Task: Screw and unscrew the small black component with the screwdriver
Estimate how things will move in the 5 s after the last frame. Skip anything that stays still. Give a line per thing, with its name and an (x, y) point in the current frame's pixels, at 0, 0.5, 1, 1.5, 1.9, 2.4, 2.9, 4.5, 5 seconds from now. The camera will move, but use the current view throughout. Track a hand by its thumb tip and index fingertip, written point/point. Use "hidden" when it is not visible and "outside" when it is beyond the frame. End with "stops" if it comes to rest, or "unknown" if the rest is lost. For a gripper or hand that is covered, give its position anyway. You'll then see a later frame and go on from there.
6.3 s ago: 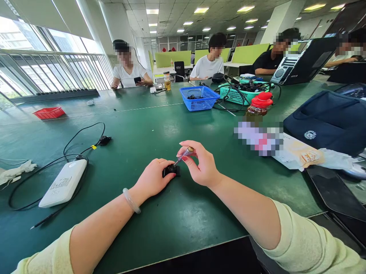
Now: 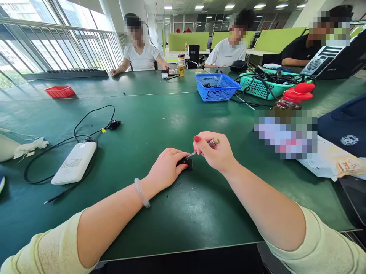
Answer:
small precision screwdriver: (203, 148) (203, 155) (202, 148) (197, 157) (202, 144) (201, 149) (200, 146) (188, 169) (191, 170)
black smartphone with dark screen: hidden outside outside outside outside outside outside (345, 156) (348, 153)
right hand: (192, 137)/(201, 156) (192, 147)/(202, 163) (197, 135)/(200, 147) (189, 152)/(195, 159) (203, 130)/(206, 143) (195, 140)/(201, 153) (194, 135)/(197, 146) (322, 159)/outside (288, 141)/(355, 113)

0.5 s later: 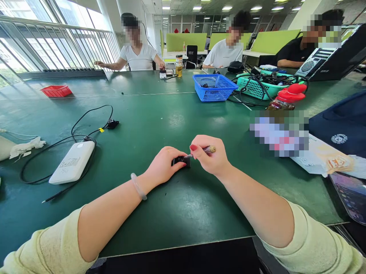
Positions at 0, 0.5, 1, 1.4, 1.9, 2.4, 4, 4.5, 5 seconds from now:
small precision screwdriver: (200, 152) (199, 146) (194, 155) (199, 142) (198, 147) (198, 144) (186, 167) (189, 169) (182, 159)
black smartphone with dark screen: (352, 196) (352, 196) (352, 196) (352, 196) (352, 196) (352, 196) (335, 153) (331, 148) (331, 148)
left hand: (185, 163)/(188, 159) (184, 163)/(187, 157) (184, 162)/(187, 158) (183, 163)/(186, 156) (183, 164)/(187, 158) (184, 160)/(186, 155) (179, 158)/(186, 158) stops
right hand: (189, 144)/(199, 160) (194, 133)/(197, 145) (186, 150)/(192, 156) (200, 128)/(203, 141) (192, 138)/(198, 151) (191, 133)/(195, 144) (314, 157)/(356, 139) (281, 139)/(344, 112) (173, 160)/(175, 160)

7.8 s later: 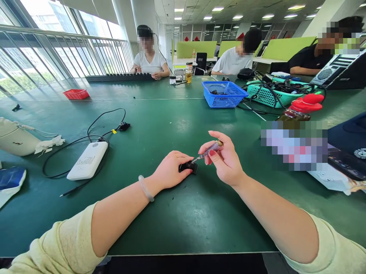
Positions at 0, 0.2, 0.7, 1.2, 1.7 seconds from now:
small precision screwdriver: (208, 152) (207, 151) (201, 152) (203, 151) (200, 151)
right hand: (210, 150)/(208, 135) (208, 148)/(206, 133) (200, 152)/(198, 138) (198, 152)/(204, 143) (202, 149)/(198, 138)

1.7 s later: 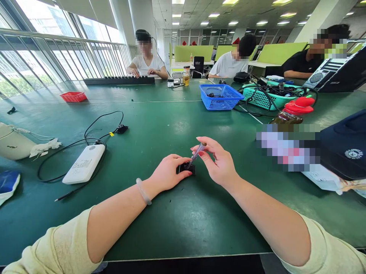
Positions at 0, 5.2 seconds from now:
drink bottle with red lid: (292, 114) (295, 127)
left hand: (191, 173)/(193, 162) (187, 166)/(193, 165)
right hand: (199, 151)/(195, 140) (294, 119)/(317, 105)

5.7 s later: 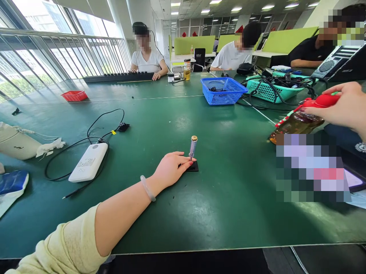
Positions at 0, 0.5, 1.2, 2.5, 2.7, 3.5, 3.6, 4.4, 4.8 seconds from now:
small precision screwdriver: (192, 148) (193, 149) (192, 148) (198, 148) (197, 150) (198, 148) (197, 149) (201, 145) (202, 146)
drink bottle with red lid: (300, 119) (300, 119) (308, 122) stops
left hand: (190, 162)/(196, 163) (190, 162)/(196, 162) (190, 162)/(196, 163) (191, 170)/(193, 161) stops

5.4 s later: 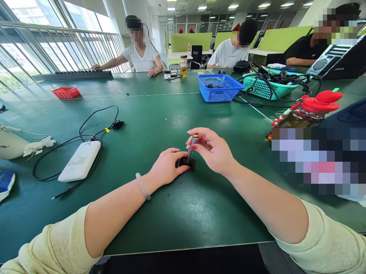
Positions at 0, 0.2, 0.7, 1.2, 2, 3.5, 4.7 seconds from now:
small precision screwdriver: (192, 147) (194, 145) (203, 135) (200, 139) (206, 133) (210, 130) (225, 138)
small round black part: hidden hidden (194, 151) (194, 152) (196, 147) (188, 130) (188, 130)
left hand: (187, 167)/(188, 157) (188, 167)/(189, 156) (187, 167)/(188, 153) (187, 166)/(192, 149) (187, 166)/(188, 142) stops
right hand: (192, 145)/(187, 135) (196, 141)/(192, 132) (201, 133)/(204, 122) (202, 135)/(198, 128) (209, 128)/(208, 122) (212, 129)/(212, 127) (224, 120)/(222, 123)

